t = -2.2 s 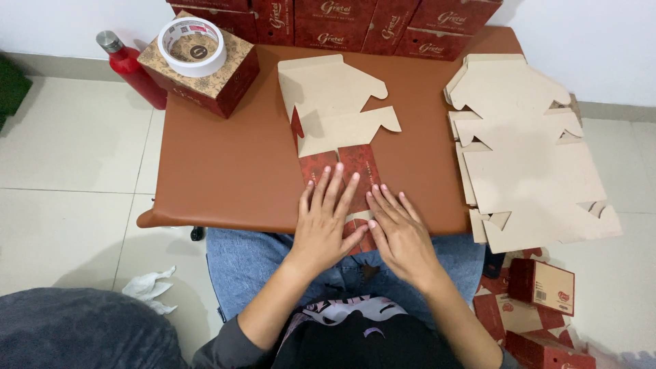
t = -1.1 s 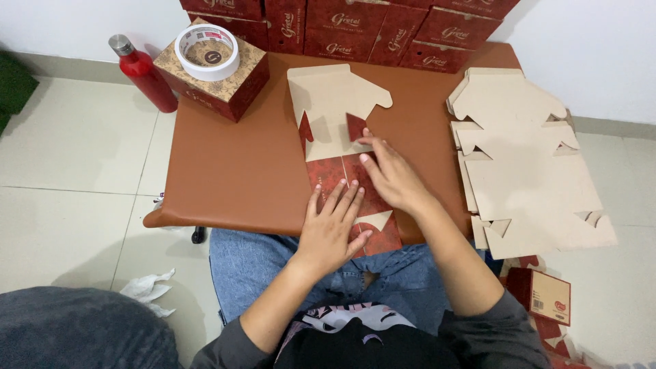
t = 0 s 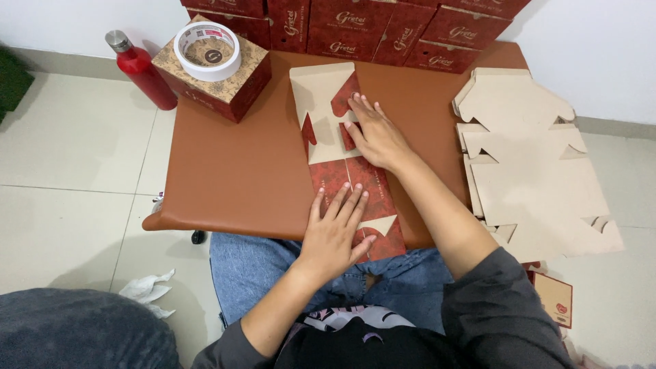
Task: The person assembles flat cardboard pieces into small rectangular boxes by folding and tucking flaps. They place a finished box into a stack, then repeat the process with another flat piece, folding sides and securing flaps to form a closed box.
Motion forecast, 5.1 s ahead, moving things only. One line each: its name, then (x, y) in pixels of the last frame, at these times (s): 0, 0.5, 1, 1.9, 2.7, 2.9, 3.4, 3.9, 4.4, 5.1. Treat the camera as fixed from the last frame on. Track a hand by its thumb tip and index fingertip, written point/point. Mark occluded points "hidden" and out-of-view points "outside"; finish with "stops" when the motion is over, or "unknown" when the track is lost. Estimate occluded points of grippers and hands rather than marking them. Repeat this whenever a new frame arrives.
red and tan folding cardboard box: (343, 162) (343, 164) (379, 192) (333, 188) (331, 185) (328, 184) (348, 183) (399, 166) (386, 158) (385, 154)
left hand: (375, 239)/(367, 197) (383, 239)/(369, 195) (363, 219)/(360, 177) (376, 208)/(377, 191) (380, 211)/(382, 212) (381, 209)/(382, 210) (378, 240)/(387, 249) (355, 211)/(345, 199) (347, 234)/(341, 232) (362, 225)/(367, 220)
right hand: (346, 123)/(349, 103) (369, 94)/(366, 72) (451, 284)/(481, 243) (443, 227)/(437, 224) (419, 216)/(413, 220) (407, 221)/(401, 225) (463, 215)/(451, 208) (407, 219)/(391, 190) (398, 216)/(398, 212) (394, 197)/(381, 200)

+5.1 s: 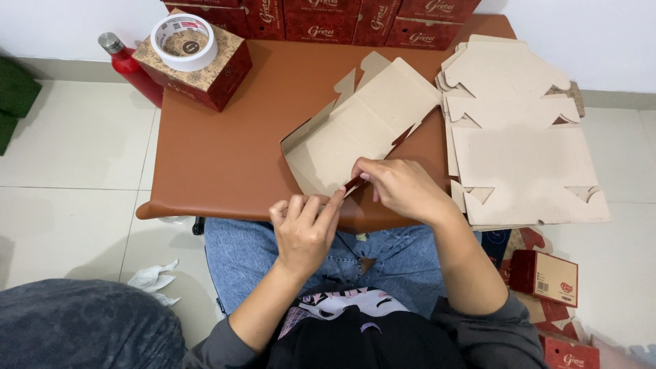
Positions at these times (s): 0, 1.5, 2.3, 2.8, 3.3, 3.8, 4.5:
red and tan folding cardboard box: (357, 131) (356, 124) (349, 122) (347, 124) (339, 125) (344, 127) (348, 128)
left hand: (337, 202)/(341, 197) (310, 181)/(330, 170) (288, 178)/(311, 165) (309, 164)/(306, 165) (309, 163)/(306, 161) (313, 163)/(312, 164) (335, 180)/(334, 162)
right hand: (369, 173)/(357, 178) outside (597, 365)/outside (393, 158)/(395, 135) (359, 156)/(353, 156) (346, 160)/(339, 164) (407, 178)/(416, 168)

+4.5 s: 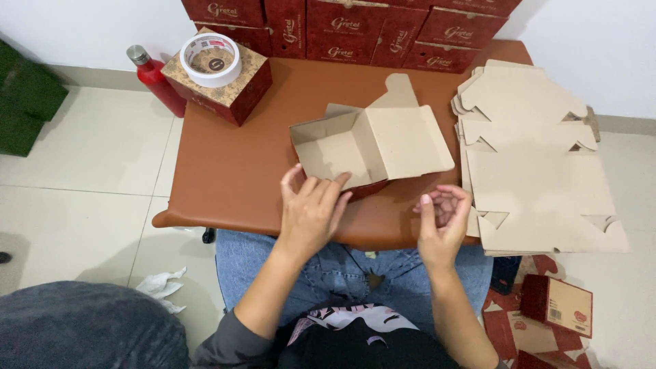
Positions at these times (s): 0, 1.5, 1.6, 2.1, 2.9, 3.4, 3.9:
red and tan folding cardboard box: (367, 146) (387, 158) (388, 158) (386, 158) (376, 161) (379, 152) (371, 184)
left hand: (352, 196)/(351, 178) (366, 191)/(356, 191) (369, 194)/(363, 193) (381, 214)/(384, 194) (326, 95)/(339, 110) (345, 136)/(340, 96) (337, 188)/(329, 143)
right hand: (423, 197)/(432, 188) (390, 219)/(385, 208) (390, 219)/(384, 208) (383, 228)/(387, 201) (466, 126)/(444, 118) (429, 156)/(459, 100) (409, 191)/(430, 147)

